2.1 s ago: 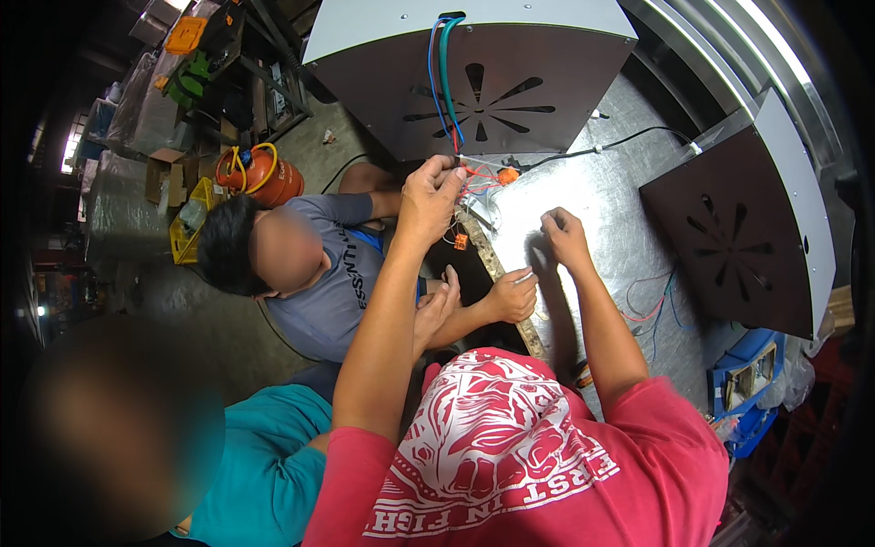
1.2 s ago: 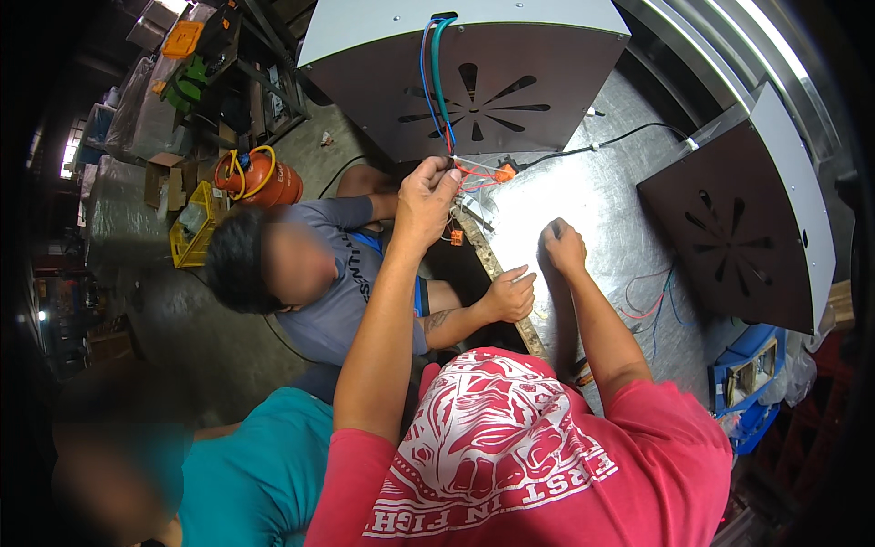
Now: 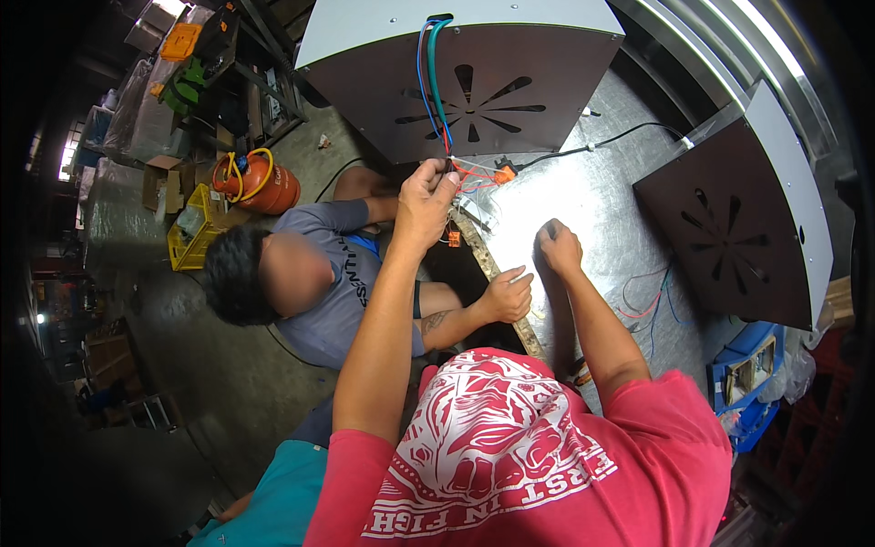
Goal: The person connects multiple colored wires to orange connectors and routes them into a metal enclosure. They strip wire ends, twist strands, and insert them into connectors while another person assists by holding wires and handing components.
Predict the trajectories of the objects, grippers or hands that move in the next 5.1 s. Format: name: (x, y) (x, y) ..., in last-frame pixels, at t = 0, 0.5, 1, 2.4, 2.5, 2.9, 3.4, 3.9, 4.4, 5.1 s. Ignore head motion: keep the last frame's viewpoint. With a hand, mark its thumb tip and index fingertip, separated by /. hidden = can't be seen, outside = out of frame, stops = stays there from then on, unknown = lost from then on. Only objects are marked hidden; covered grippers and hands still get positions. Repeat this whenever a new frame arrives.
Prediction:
bundle of colored wires: (447, 155) (447, 155) (447, 155) (430, 141) (430, 141) (430, 141) (443, 146) (429, 148) (467, 139) (473, 136)
orange and black connector: (503, 175) (503, 175) (503, 175) (503, 175) (503, 175) (492, 185) (540, 201) (534, 200) (582, 181) (588, 181)
left hand: (455, 176)/(454, 171) (454, 172)/(454, 164) (452, 173)/(454, 167) (426, 208)/(415, 188) (429, 212)/(417, 193) (432, 253)/(421, 236) (440, 263)/(432, 246) (465, 293)/(462, 279) (505, 302)/(504, 291) (471, 246)/(467, 235)

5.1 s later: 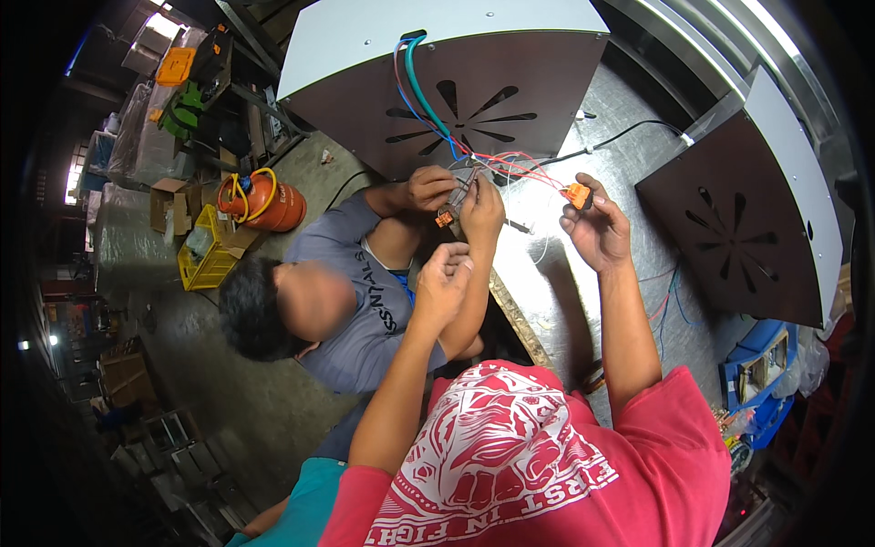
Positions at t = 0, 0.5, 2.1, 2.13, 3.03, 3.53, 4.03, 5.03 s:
bundle of colored wires: (465, 150) (465, 149) (468, 150) (468, 149) (459, 156) (459, 153) (452, 159) (400, 198)
orange and black connector: (578, 196) (578, 193) (582, 195) (583, 195) (570, 202) (569, 200) (572, 203) (540, 221)
left hand: (470, 262)/(466, 250) (461, 248)/(456, 238) (460, 255)/(454, 243) (460, 256)/(455, 245) (471, 277)/(467, 265) (473, 318)/(468, 308) (441, 383)/(438, 374) (427, 418)/(427, 406)
right hand: (598, 199)/(579, 176) (599, 197)/(580, 175) (604, 196)/(584, 175) (604, 196)/(583, 176) (592, 199)/(574, 184) (588, 196)/(572, 183) (591, 193)/(570, 182) (555, 239)/(543, 214)

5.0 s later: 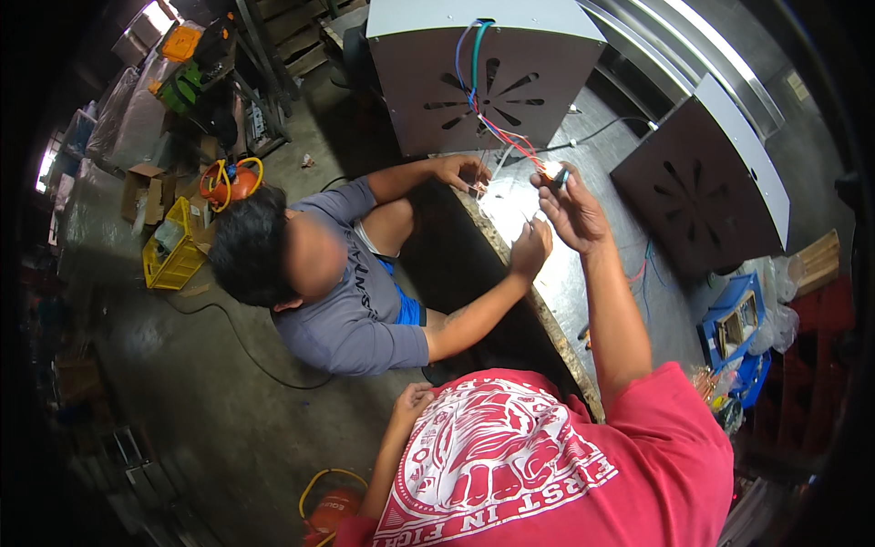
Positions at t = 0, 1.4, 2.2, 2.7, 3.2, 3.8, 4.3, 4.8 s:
bundle of colored wires: (479, 116) (539, 93) stops
orange and black connector: (552, 175) (439, 158) stops
left hand: (432, 394)/(428, 384) (506, 341)/(502, 330) (440, 340)/(433, 338) (473, 211)/(469, 209) (470, 237)/(464, 232) (476, 240)/(473, 239) (507, 233)/(503, 229) (488, 227)/(481, 224)
right hand: (572, 178)/(559, 164) (553, 235)/(551, 227) (545, 266)/(550, 244) stops

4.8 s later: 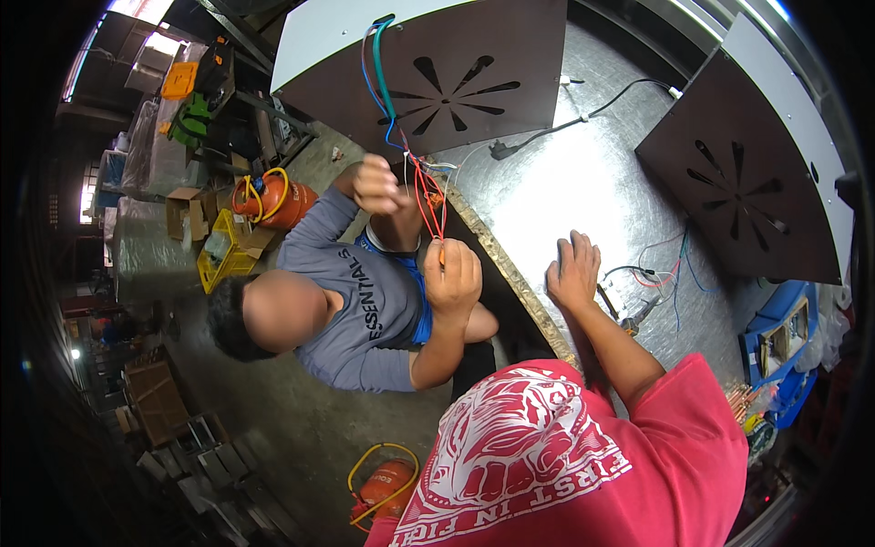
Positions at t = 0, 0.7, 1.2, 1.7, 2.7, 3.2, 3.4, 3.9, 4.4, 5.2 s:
bundle of colored wires: (405, 145) (405, 145) (405, 145) (405, 145) (405, 145) (405, 145) (405, 145) (405, 145) (380, 89) (403, 96)
left hand: (469, 245)/(462, 242) (470, 228)/(463, 224) (463, 213)/(456, 209) (456, 195)/(449, 192) (449, 165)/(442, 163) (462, 264)/(455, 257) (454, 399)/(450, 395) (382, 255)/(369, 230) (375, 68)/(378, 73) (386, 75)/(391, 85)

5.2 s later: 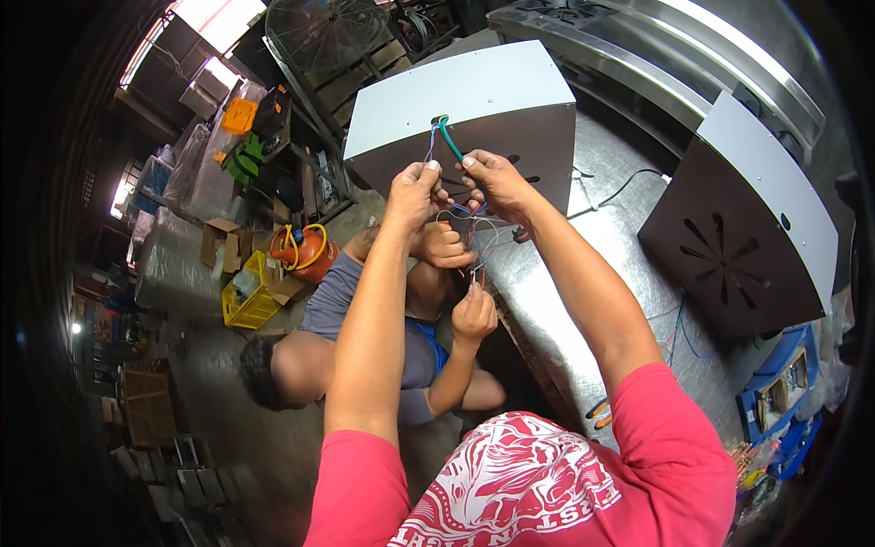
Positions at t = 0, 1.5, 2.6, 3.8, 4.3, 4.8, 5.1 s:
bundle of colored wires: (454, 185) (463, 193) (471, 196) (463, 210) stops
left hand: (437, 163)/(440, 171) (464, 193)/(464, 193) (466, 191)/(465, 190) (455, 205)/(454, 202) stops
right hand: (463, 157)/(459, 169) (458, 160)/(456, 171) (461, 153)/(462, 164) (464, 199)/(473, 207) stops

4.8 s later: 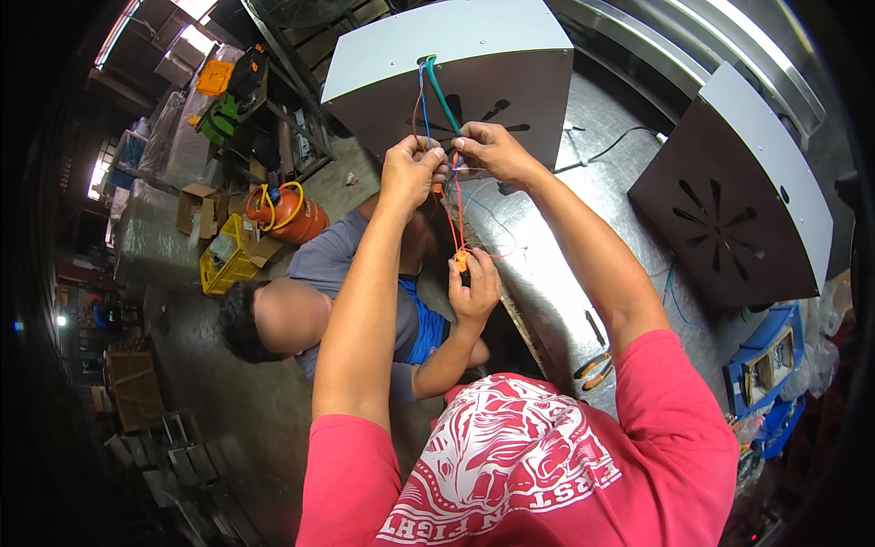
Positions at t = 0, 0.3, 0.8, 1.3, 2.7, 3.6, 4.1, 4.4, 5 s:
bundle of colored wires: (453, 156) (452, 156) (453, 157) (453, 157) (459, 156) (468, 155) stops
left hand: (441, 150)/(438, 147) (441, 149)/(438, 147) (446, 153)/(444, 153) (445, 152)/(443, 156) (446, 136)/(433, 151) (456, 141)/(448, 154) stops
right hand: (454, 139)/(459, 152) (454, 139)/(459, 149) (455, 143)/(456, 151) (450, 153)/(456, 157) (459, 155)/(462, 161) (469, 152)/(471, 157) stops

